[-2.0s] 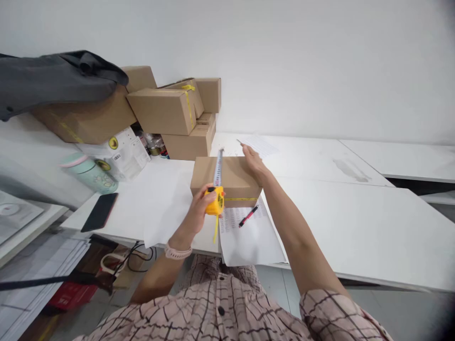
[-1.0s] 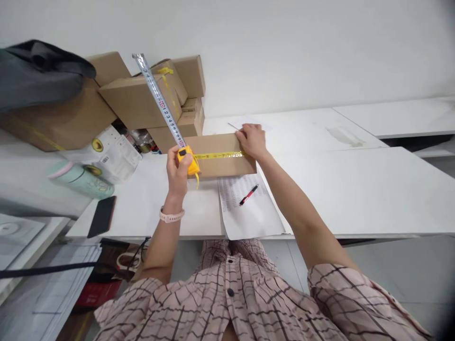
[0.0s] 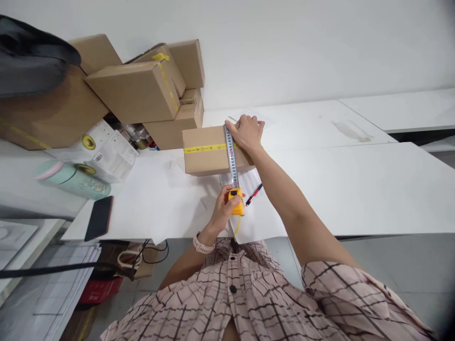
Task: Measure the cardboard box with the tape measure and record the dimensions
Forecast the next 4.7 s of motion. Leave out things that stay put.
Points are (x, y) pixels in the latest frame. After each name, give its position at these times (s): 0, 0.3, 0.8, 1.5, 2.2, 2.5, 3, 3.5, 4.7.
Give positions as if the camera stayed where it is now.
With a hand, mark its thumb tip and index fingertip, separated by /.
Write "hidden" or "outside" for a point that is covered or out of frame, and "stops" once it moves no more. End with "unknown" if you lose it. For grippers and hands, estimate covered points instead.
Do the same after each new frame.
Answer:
cardboard box with yellow tape stripe: (217, 151) (217, 151) (217, 150) (233, 151) (241, 151) stops
yellow tape measure: (236, 201) (236, 201) (204, 199) (205, 191) (216, 148) (234, 141) stops
red and black pen: (254, 193) (254, 193) (254, 193) (254, 193) (255, 191) (262, 200) (270, 211) (262, 201) (263, 201)
left hand: (241, 195)/(236, 190) (242, 195)/(236, 190) (207, 201)/(195, 188) (200, 186)/(197, 183) (227, 154)/(212, 136) (239, 147)/(237, 130) (238, 146)/(234, 129) (238, 147)/(230, 124) (258, 237)/(255, 214)
right hand: (226, 118)/(234, 124) (226, 118)/(235, 123) (232, 119)/(235, 124) (271, 140)/(261, 138) (254, 183)/(258, 187) (265, 191)/(263, 189) (272, 201)/(269, 199) (254, 195)/(256, 201) (249, 197)/(256, 204)

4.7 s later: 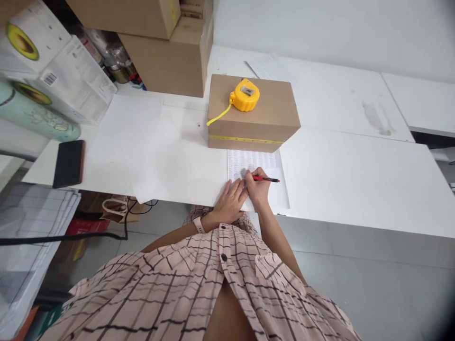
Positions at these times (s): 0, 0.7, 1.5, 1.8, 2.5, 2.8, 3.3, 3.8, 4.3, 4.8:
yellow tape measure: (245, 96) (245, 96) (245, 96) (245, 96) (245, 96) (245, 96) (245, 96) (243, 96) (261, 140) (244, 142)
red and black pen: (262, 178) (262, 178) (264, 179) (264, 179) (264, 178) (264, 179) (275, 184) (266, 177) stops
left hand: (246, 210)/(248, 188) (245, 210)/(248, 188) (245, 210)/(248, 188) (244, 210)/(247, 188) (244, 210)/(247, 188) (244, 210)/(247, 188) (245, 213)/(248, 191) (251, 110)/(250, 71) (279, 138)/(279, 123) (253, 148)/(257, 131)
right hand: (248, 171)/(253, 180) (249, 172)/(254, 180) (249, 173)/(254, 180) (250, 172)/(255, 180) (251, 172)/(255, 180) (251, 173)/(256, 180) (274, 176)/(272, 172) (277, 178)/(273, 171) (293, 167)/(280, 163) (274, 130)/(269, 150)

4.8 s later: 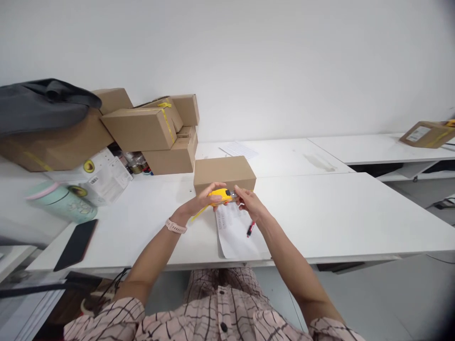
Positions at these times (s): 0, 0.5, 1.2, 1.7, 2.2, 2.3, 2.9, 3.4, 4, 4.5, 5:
yellow tape measure: (221, 196) (174, 170) (184, 170) (227, 218) (237, 209) (239, 210) (202, 202) (187, 185) (221, 225) (227, 238) (233, 243)
left hand: (222, 197)/(226, 187) (174, 164)/(178, 167) (185, 165)/(188, 168) (226, 212)/(231, 210) (238, 197)/(240, 202) (240, 199)/(241, 203) (212, 202)/(205, 195) (195, 183)/(190, 179) (227, 228)/(222, 218) (231, 240)/(227, 230) (238, 247)/(232, 234)
right hand: (234, 185)/(239, 198) (249, 160)/(250, 166) (245, 163)/(250, 168) (221, 153)/(222, 157) (222, 154)/(223, 160) (222, 154)/(223, 160) (239, 148)/(238, 152) (240, 163)/(241, 161) (231, 155)/(227, 157) (226, 149)/(228, 162) (225, 155)/(225, 159)

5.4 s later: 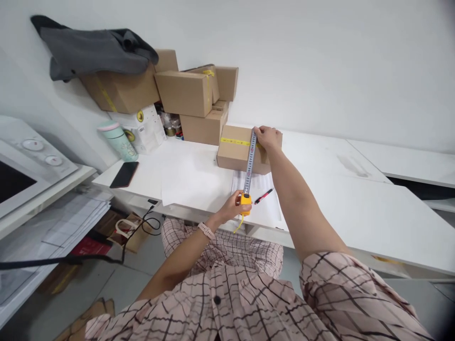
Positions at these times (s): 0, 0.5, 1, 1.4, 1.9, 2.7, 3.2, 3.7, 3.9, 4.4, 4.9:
cardboard box with yellow tape stripe: (245, 150) (245, 150) (245, 150) (246, 150) (246, 165) (248, 165) (249, 165) (256, 154) (264, 150) stops
yellow tape measure: (245, 204) (245, 203) (243, 207) (233, 206) (228, 204) (231, 212) (244, 155) (257, 144) (264, 141) stops
printed paper sheet: (257, 197) (257, 197) (257, 197) (257, 197) (257, 197) (255, 204) (252, 196) (257, 192) (259, 187) stops
left hand: (253, 207)/(248, 198) (253, 207)/(248, 197) (251, 210)/(246, 200) (238, 213)/(233, 196) (232, 217)/(227, 197) (234, 225)/(221, 188) (251, 163)/(248, 150) (259, 161)/(259, 143) (266, 158)/(267, 141) (257, 203)/(265, 190) (259, 219)/(265, 202)
right hand: (256, 128)/(255, 136) (257, 128)/(256, 136) (257, 127)/(257, 137) (256, 128)/(256, 134) (258, 168)/(257, 161) (257, 203)/(251, 207) (249, 203)/(249, 195) (250, 203)/(250, 194) (251, 204)/(251, 195) (265, 197)/(264, 196) (273, 188)/(269, 186)

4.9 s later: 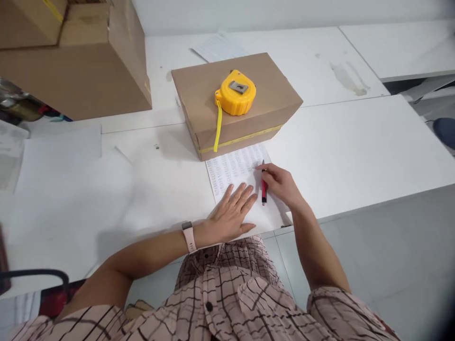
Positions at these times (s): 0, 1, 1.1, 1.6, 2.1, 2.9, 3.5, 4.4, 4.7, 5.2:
red and black pen: (264, 183) (264, 176) (265, 183) (261, 194) (270, 174) (262, 189) (263, 188) stops
left hand: (256, 226)/(256, 196) (257, 241)/(259, 206) (259, 238)/(258, 209) (245, 225)/(251, 211) (246, 228)/(255, 213) (249, 227)/(255, 211) stops
right hand: (263, 174)/(256, 170) (240, 172)/(244, 174) (238, 179)/(246, 185) (237, 189)/(245, 196) (246, 176)/(253, 182) (239, 186)/(248, 192) stops

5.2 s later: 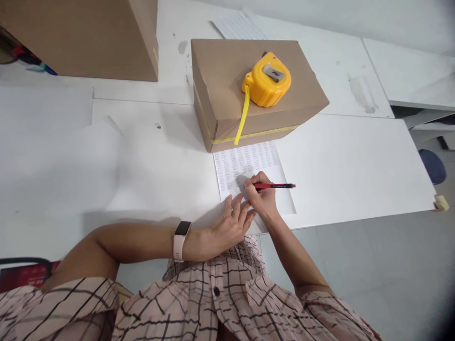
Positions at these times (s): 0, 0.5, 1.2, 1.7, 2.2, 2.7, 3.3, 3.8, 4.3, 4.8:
yellow tape measure: (269, 81) (269, 81) (269, 81) (269, 81) (269, 74) (267, 76) (264, 79) (150, 68) (164, 80) (163, 75)
red and black pen: (272, 186) (271, 185) (294, 191) (272, 186) stops
left hand: (245, 226)/(254, 210) (245, 226)/(254, 210) (240, 224)/(253, 210) (249, 237)/(252, 209) (280, 98)/(263, 37) unknown
right hand: (245, 181)/(253, 188) (246, 180)/(253, 187) (280, 169)/(279, 167) (282, 174)/(283, 154) (277, 171)/(276, 159) (330, 80)/(302, 83) (287, 15)/(275, 65) (325, 14)/(326, 46) (296, 45)/(282, 76) (299, 39)/(279, 70)

